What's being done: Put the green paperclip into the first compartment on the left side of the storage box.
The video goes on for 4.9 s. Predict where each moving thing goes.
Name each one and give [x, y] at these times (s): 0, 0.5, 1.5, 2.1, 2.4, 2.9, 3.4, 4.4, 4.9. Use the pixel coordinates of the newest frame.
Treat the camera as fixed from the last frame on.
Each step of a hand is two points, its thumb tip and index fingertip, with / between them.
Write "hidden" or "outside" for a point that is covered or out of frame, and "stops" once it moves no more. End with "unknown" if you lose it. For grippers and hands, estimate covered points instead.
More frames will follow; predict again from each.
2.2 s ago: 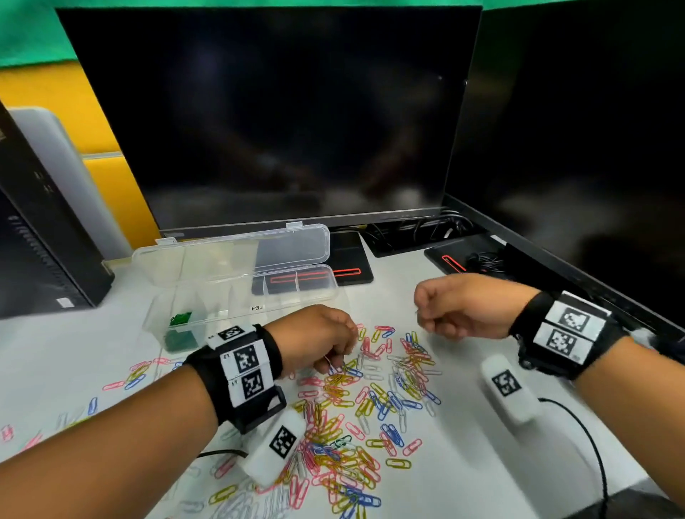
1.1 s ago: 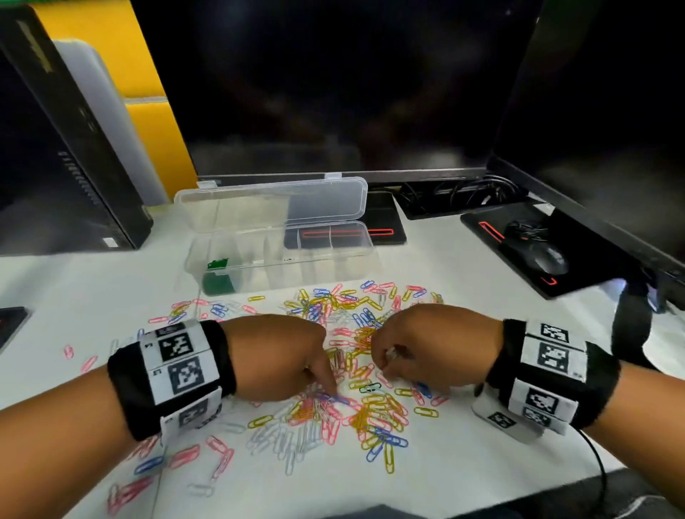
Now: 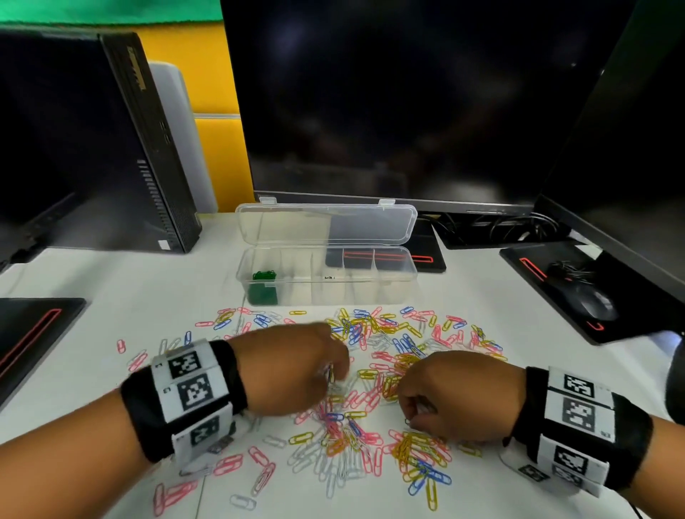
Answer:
left hand: [327, 380]/[348, 379] [251, 244]/[258, 243] [213, 312]/[212, 318] [219, 324]/[233, 322] [216, 311]/[206, 316] [189, 325]/[177, 331] [174, 293]/[167, 308] [199, 310]/[172, 334] [256, 367]/[248, 367]
right hand: [411, 417]/[414, 415] [402, 397]/[412, 399] [264, 294]/[253, 304] [259, 324]/[261, 318] [265, 320]/[269, 323] [264, 310]/[268, 317] [271, 314]/[261, 318] [261, 314]/[268, 308] [283, 329]/[280, 337]

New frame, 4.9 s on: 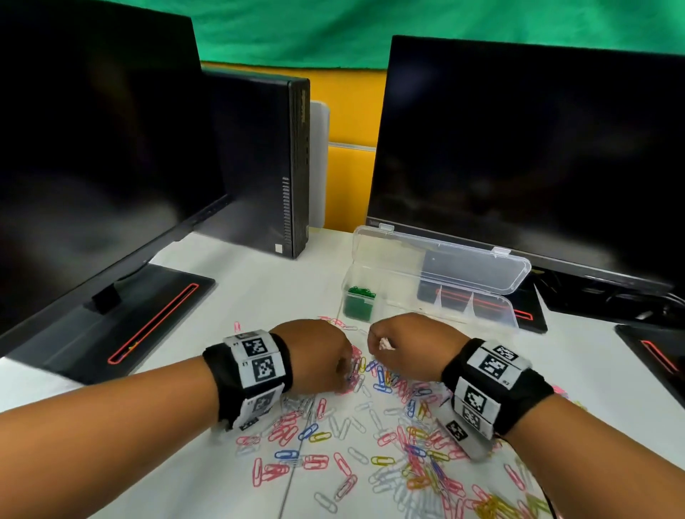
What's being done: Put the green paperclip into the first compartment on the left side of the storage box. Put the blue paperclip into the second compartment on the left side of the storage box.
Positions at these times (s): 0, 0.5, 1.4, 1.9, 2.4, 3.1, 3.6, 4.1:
blue paperclip: [286, 454] [286, 454] [286, 454] [286, 454] [286, 454] [286, 454] [279, 407] [272, 363]
blue paperclip: [308, 431] [308, 431] [308, 431] hidden hidden [262, 383] hidden hidden
bunch of blue paperclips: hidden hidden hidden hidden [389, 360] [419, 350] [417, 337] [414, 324]
left hand: [348, 378]/[339, 376] [347, 370]/[347, 371] [310, 327]/[292, 323] [316, 428]/[300, 415] [303, 414]/[304, 419] [299, 374]/[285, 375] [299, 433]/[299, 439] [289, 367]/[269, 364]
right hand: [378, 349]/[374, 356] [374, 364]/[371, 363] [376, 372]/[378, 382] [380, 380]/[387, 380] [379, 374]/[379, 375] [406, 343]/[395, 338] [398, 352]/[391, 360] [395, 335]/[397, 341]

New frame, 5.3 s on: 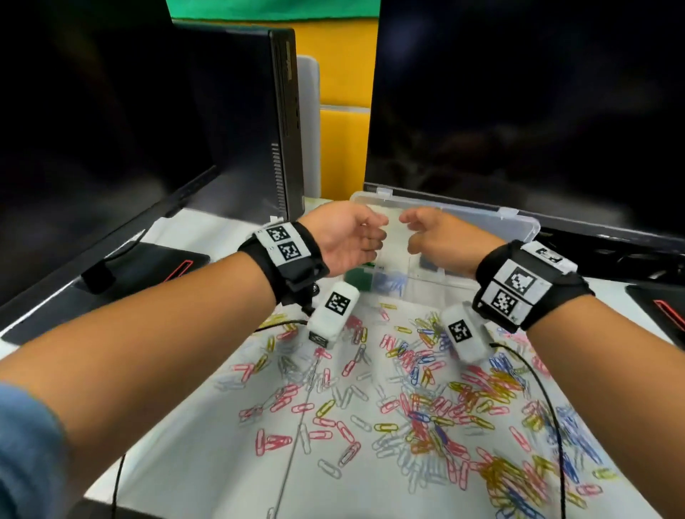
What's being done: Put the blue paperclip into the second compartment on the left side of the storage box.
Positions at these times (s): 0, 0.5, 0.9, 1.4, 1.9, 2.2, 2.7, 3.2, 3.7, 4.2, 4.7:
left hand: [383, 228]/[392, 225] [313, 404]/[313, 385] unknown
right hand: [408, 242]/[399, 217] [396, 338]/[383, 330] [407, 335]/[397, 336] [405, 343]/[400, 338] [414, 331]/[403, 331] [427, 350]/[447, 352] [422, 350]/[440, 354] [426, 339]/[416, 342] [427, 334]/[429, 336] [419, 351]/[411, 344] [424, 347]/[425, 351]

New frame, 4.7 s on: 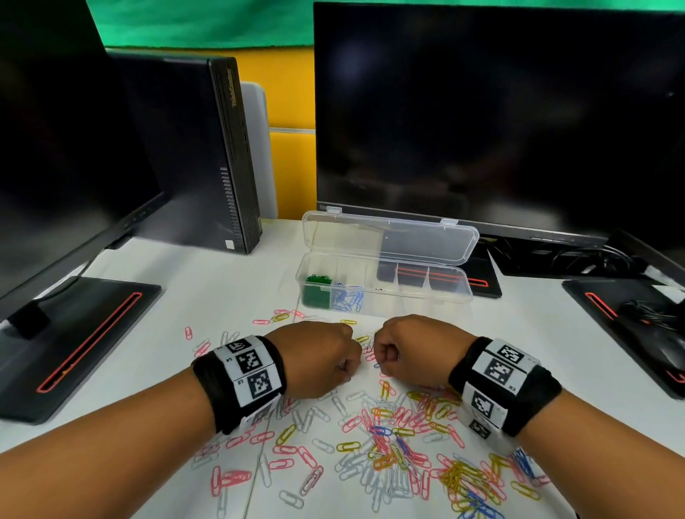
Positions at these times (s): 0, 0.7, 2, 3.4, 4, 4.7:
bunch of blue paperclips: [342, 365] [331, 338] hidden hidden [334, 330] [349, 295]
left hand: [349, 370]/[351, 373] [354, 357]/[340, 352] [383, 412]/[379, 414] [377, 415]/[368, 403] [351, 325]/[334, 330] [366, 249]/[374, 250]
right hand: [382, 362]/[383, 366] [426, 397]/[424, 400] [434, 393]/[426, 378] [425, 363]/[423, 358] [417, 350]/[411, 347] [413, 258]/[408, 271]

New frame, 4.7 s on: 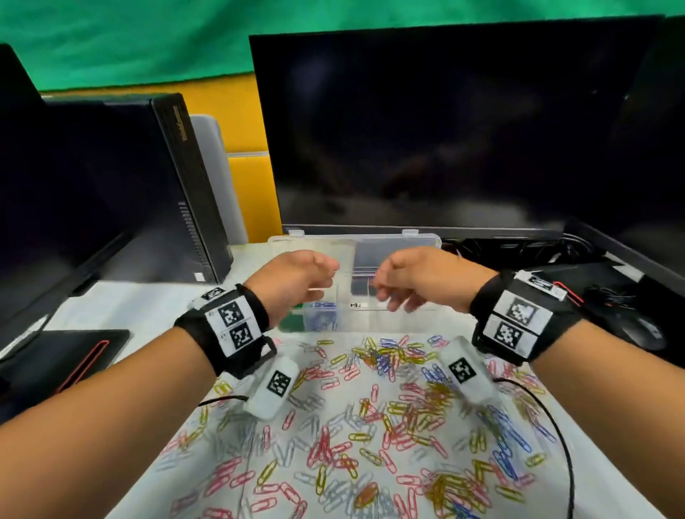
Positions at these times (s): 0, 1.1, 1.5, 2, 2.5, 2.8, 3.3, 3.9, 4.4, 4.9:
left hand: [331, 269]/[340, 268] [361, 358]/[356, 359] [340, 339]/[357, 337] [357, 356]/[363, 358] [357, 364]/[358, 364] [349, 351]/[347, 354] [326, 338]/[319, 355] [319, 348]/[318, 345] [341, 357]/[332, 356] [346, 369]/[331, 362]
right hand: [377, 273]/[375, 286] [396, 350]/[388, 351] [383, 336]/[391, 343] [391, 347]/[392, 354] [385, 352]/[389, 354] [389, 353]/[389, 354] [389, 344]/[391, 342] [390, 335]/[397, 347] [385, 342]/[375, 353] [389, 337]/[402, 351]

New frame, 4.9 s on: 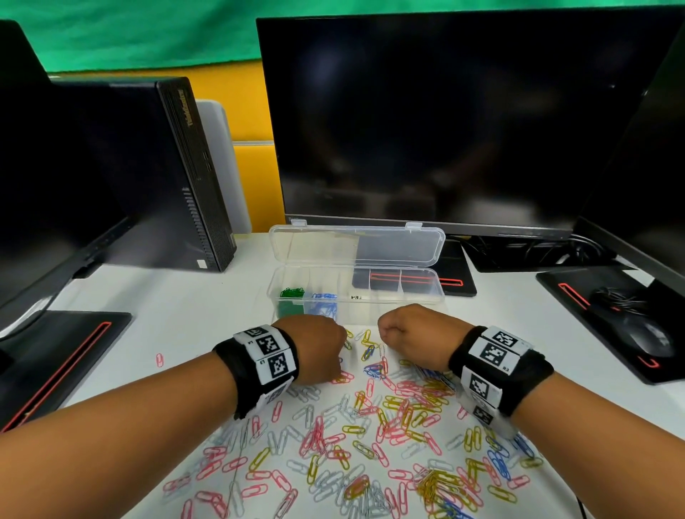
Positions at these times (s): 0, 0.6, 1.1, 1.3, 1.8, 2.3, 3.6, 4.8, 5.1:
bunch of blue paperclips: hidden [328, 336] [330, 334] [331, 333] [333, 331] hidden [321, 300] hidden hidden
left hand: [343, 362]/[328, 354] [333, 332]/[347, 338] [366, 345]/[362, 342] [357, 339]/[340, 345] [347, 331]/[349, 325] [379, 359]/[375, 355] [302, 285]/[309, 284] [407, 334]/[420, 330] [431, 334]/[431, 332]
right hand: [388, 332]/[400, 346] [380, 344]/[383, 354] [384, 358]/[385, 360] [384, 346]/[391, 355] [396, 349]/[405, 344] [416, 328]/[414, 336] [413, 352]/[428, 358] [447, 348]/[454, 353] [540, 320]/[543, 313]

